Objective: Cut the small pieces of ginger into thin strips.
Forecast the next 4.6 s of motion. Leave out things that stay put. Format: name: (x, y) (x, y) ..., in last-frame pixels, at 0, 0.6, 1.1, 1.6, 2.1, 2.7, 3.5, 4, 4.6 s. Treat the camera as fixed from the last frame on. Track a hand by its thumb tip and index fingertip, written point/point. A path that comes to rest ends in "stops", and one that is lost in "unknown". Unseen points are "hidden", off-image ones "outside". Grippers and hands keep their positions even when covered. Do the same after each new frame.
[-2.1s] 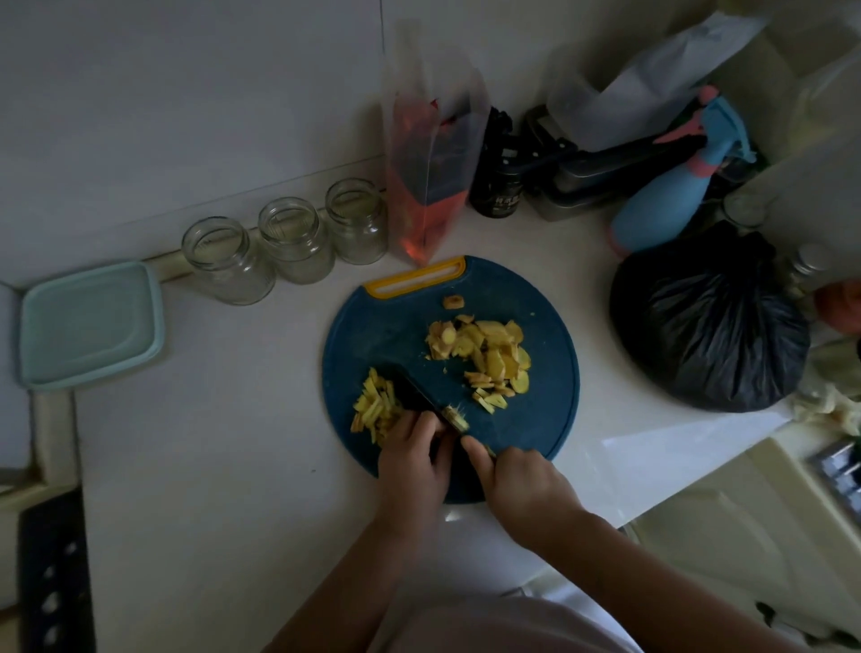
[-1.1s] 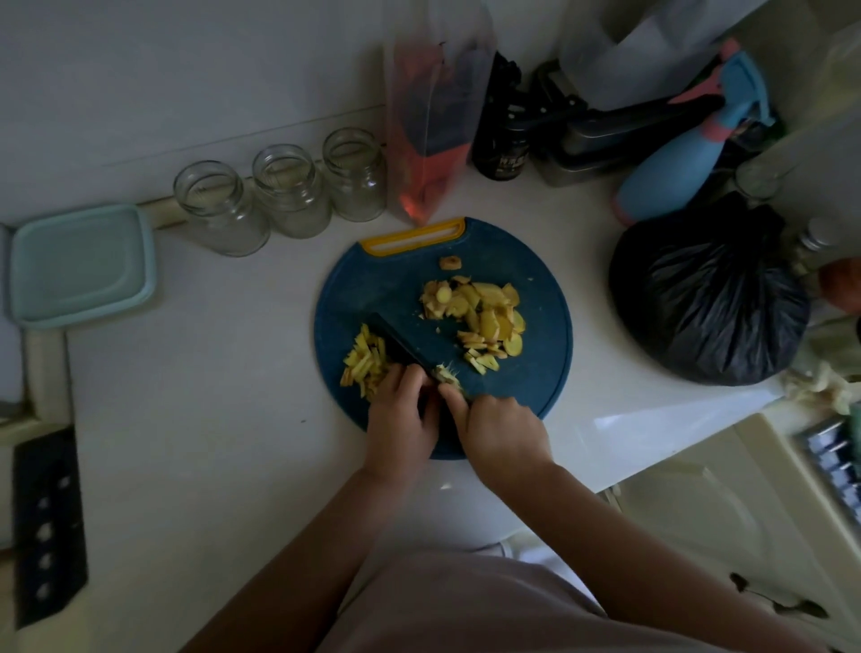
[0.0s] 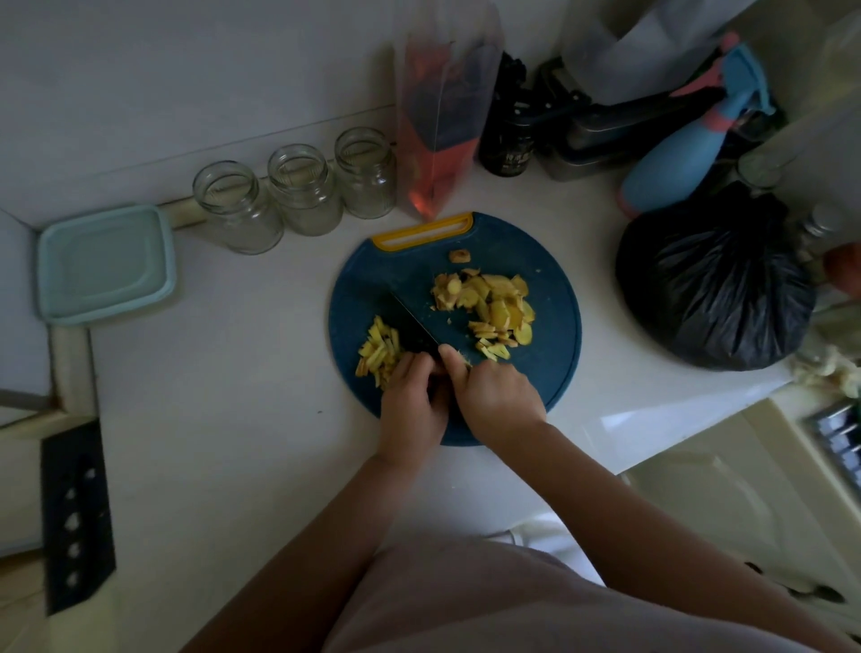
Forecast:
black kitchen knife: (448, 354) (486, 378) (482, 385) (481, 382) (474, 398) (472, 397) (452, 378) (445, 367) (447, 365)
small stack of ginger slices: hidden (451, 372) (449, 374) (449, 372) (431, 376) hidden hidden hidden hidden
left hand: (446, 374)/(439, 379) (450, 382)/(442, 379) (457, 394)/(442, 382) (440, 381)/(438, 377) (439, 375)/(435, 369) (432, 381)/(433, 375) (435, 387)/(436, 386) (439, 372)/(432, 370) (437, 372)/(431, 383)
right hand: (439, 347)/(469, 401) (485, 376)/(510, 431) (480, 382)/(506, 431) (475, 387)/(506, 436) (480, 411)/(502, 448) (468, 409)/(498, 449) (447, 380)/(481, 428) (434, 362)/(465, 410) (440, 366)/(474, 415)

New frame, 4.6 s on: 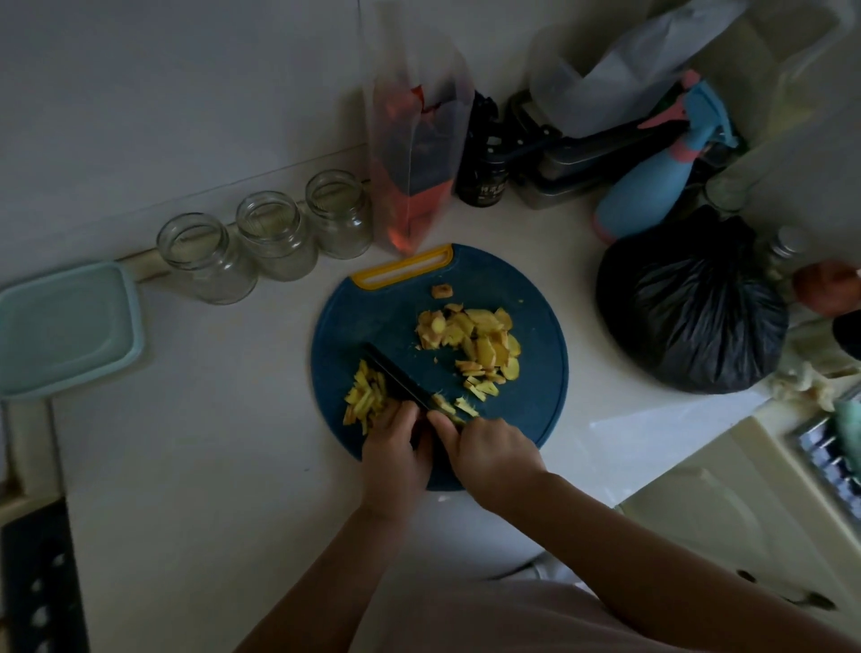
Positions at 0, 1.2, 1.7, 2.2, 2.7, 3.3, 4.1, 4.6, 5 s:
black kitchen knife: (436, 412) (478, 415) (470, 420) (456, 417) (445, 406) (431, 382) (475, 400) (474, 398) (448, 377)
left hand: (426, 418)/(420, 428) (436, 407)/(425, 397) (437, 397)/(430, 391) (428, 408)/(428, 415) (429, 417)/(428, 421) (439, 400)/(433, 403) (446, 387)/(449, 384) (451, 395)/(455, 390) (451, 409)/(457, 409)
right hand: (429, 415)/(467, 462) (479, 413)/(500, 465) (464, 425)/(497, 464) (470, 415)/(472, 413) (440, 406)/(466, 447) (420, 366)/(425, 380) (471, 391)/(499, 444) (477, 381)/(478, 426) (462, 369)/(467, 371)

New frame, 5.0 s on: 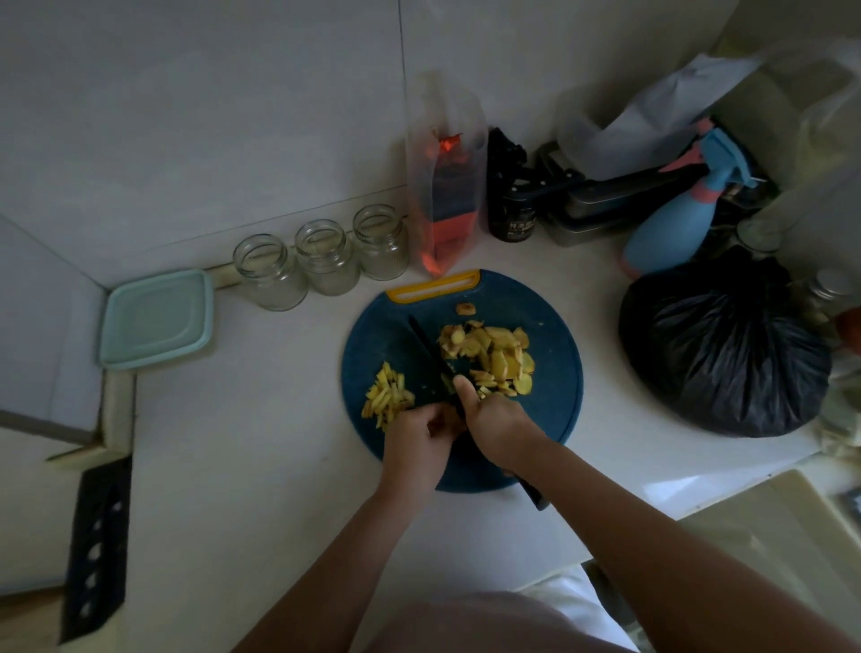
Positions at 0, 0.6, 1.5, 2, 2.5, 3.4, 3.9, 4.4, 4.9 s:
black kitchen knife: (461, 390) (492, 434) (520, 414) (523, 409) (508, 402) (502, 480) (531, 511) (538, 518) (540, 510)
left hand: (459, 418)/(465, 419) (455, 416)/(440, 393) (481, 416)/(479, 393) (437, 374)/(439, 378) (410, 397)/(406, 398) (446, 458)/(445, 478) (438, 464)/(444, 483) stops
right hand: (473, 381)/(482, 389) (486, 418)/(508, 479) (516, 388)/(539, 455) (522, 385)/(543, 456) (506, 378)/(524, 445) (498, 454)/(533, 522) (523, 486)/(578, 552) (528, 489)/(572, 553) (530, 491)/(588, 545)

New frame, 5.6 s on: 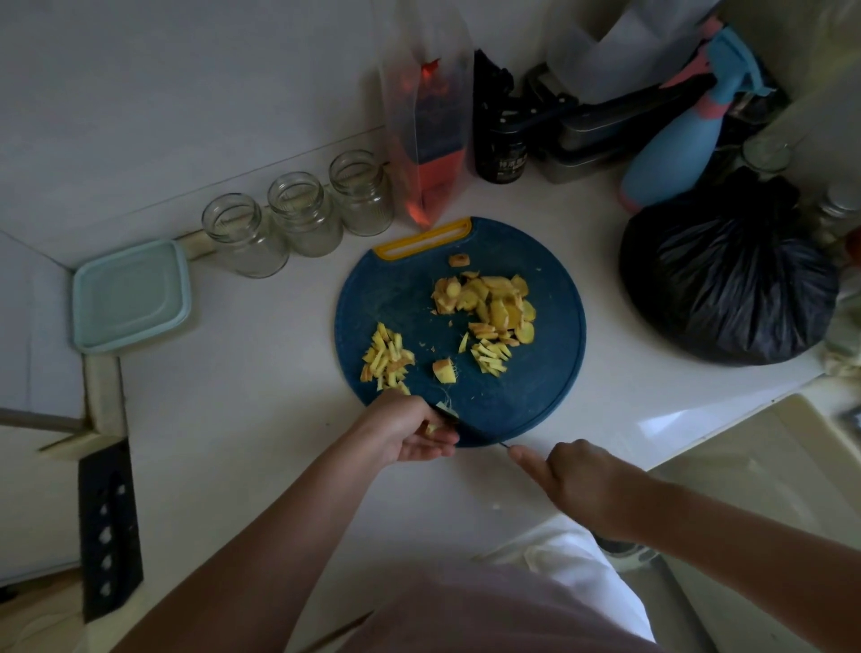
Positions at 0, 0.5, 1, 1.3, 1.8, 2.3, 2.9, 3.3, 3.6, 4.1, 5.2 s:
black kitchen knife: (522, 455) (537, 455) (547, 446) (562, 395) (598, 369) (595, 364) (578, 355) (577, 343) (566, 348) (571, 334) (566, 340)
small ginger piece: (435, 424) (431, 427) (433, 393) hidden hidden hidden hidden hidden hidden hidden hidden
bunch of thin ginger strips: (490, 355) (490, 355) (490, 355) (490, 355) (490, 355) (492, 354) (436, 320) (441, 322) (442, 326) (455, 327) (420, 339)
left hand: (439, 427)/(448, 432) (440, 421)/(447, 434) (436, 382)/(434, 400) (454, 386)/(441, 360) (455, 387)/(458, 366) (488, 379)/(500, 361) (423, 331)/(437, 320) (453, 334)/(444, 304) (461, 341)/(441, 319) (478, 331)/(467, 326) (437, 317)/(412, 281)
right hand: (513, 440)/(562, 487) (538, 460)/(593, 509) (542, 426)/(592, 483) (561, 377)/(604, 434) (597, 348)/(627, 414) (595, 346)/(621, 416) (582, 337)/(600, 405) (582, 327)/(597, 396) (571, 333)/(584, 401) (571, 319)/(592, 386) (570, 328)/(583, 395)

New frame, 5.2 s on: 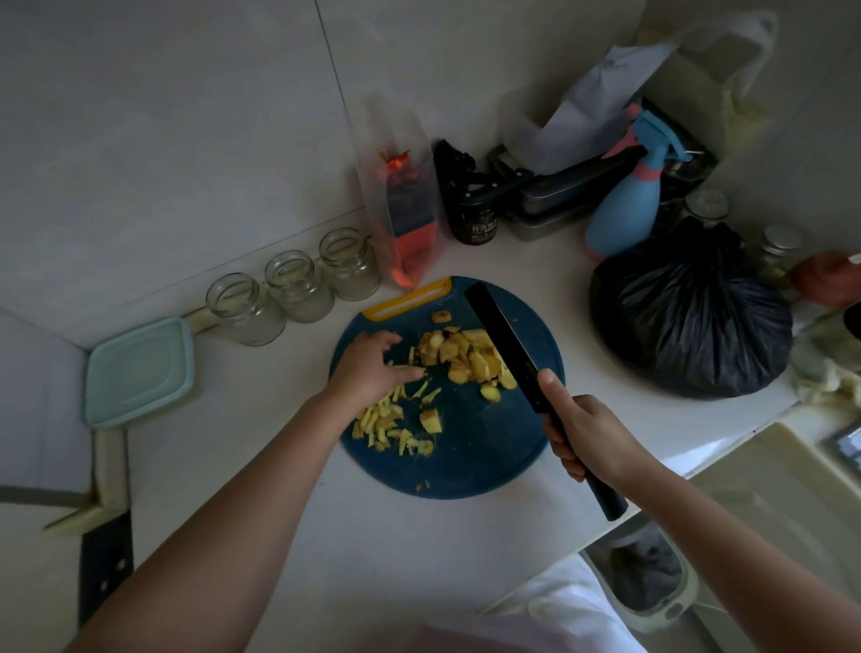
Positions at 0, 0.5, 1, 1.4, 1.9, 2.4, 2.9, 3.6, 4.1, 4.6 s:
black kitchen knife: (535, 386) (527, 391) (505, 435) (494, 453) (487, 452) (493, 449) (485, 441) (450, 418) (473, 440) (432, 393)
bunch of thin ginger strips: (408, 393) (416, 383) (385, 395) (359, 406) stops
left hand: (422, 372)/(398, 339) (433, 384)/(414, 369) (436, 421)/(429, 390) (434, 417)/(424, 415) (433, 411)/(423, 411) (436, 412)/(431, 411) (443, 408)/(434, 415) (431, 406)/(424, 413) (434, 413)/(426, 419) (422, 411)/(417, 426)
right hand: (536, 376)/(558, 439) (528, 377)/(550, 443) (502, 419)/(532, 483) (491, 438)/(521, 496) (482, 442)/(524, 494) (488, 439)/(530, 486) (481, 432)/(517, 479) (445, 415)/(473, 456) (463, 436)/(498, 482) (434, 386)/(443, 407)

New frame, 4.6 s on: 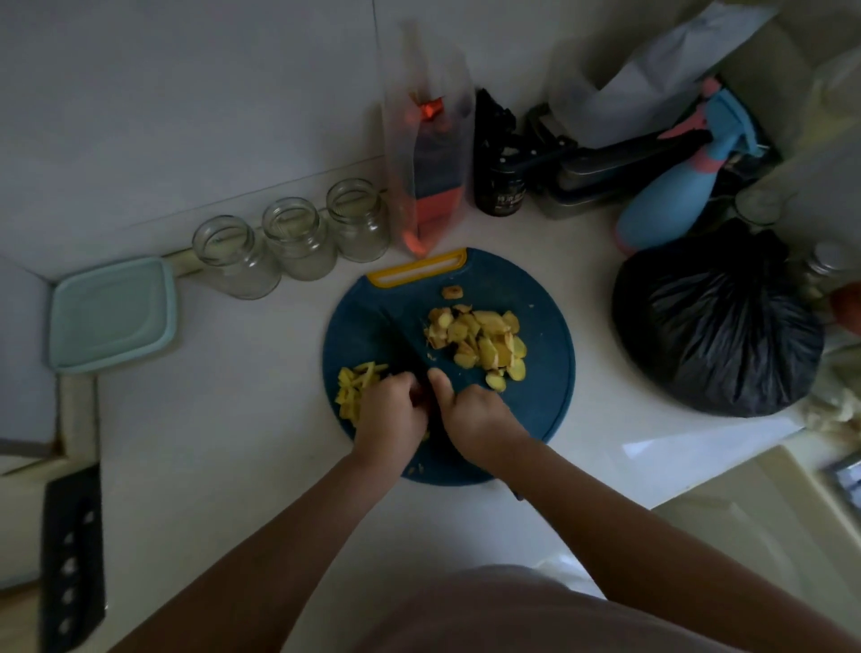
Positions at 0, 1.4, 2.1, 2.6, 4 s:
black kitchen knife: (435, 378) (501, 427) (475, 438) (477, 427) (486, 430)
left hand: (423, 396)/(417, 414) (444, 388)/(432, 385) (425, 400)/(432, 400) (433, 393)/(434, 386) (430, 396)/(428, 396)
right hand: (440, 373)/(443, 392) (499, 423)/(535, 484) (469, 435)/(502, 490) (475, 422)/(500, 470) (479, 429)/(529, 477)

